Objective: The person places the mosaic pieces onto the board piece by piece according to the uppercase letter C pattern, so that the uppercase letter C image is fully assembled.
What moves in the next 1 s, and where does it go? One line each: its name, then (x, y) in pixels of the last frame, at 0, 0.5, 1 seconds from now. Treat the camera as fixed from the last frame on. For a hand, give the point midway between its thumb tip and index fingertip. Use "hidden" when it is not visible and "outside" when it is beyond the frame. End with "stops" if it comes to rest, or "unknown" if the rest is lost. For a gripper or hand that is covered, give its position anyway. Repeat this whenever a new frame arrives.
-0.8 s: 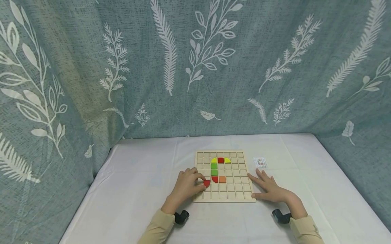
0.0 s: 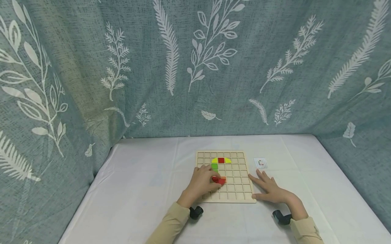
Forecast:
red quarter-circle mosaic piece: (222, 182) (228, 180) (230, 179)
left hand: (212, 180) (219, 179) (221, 178)

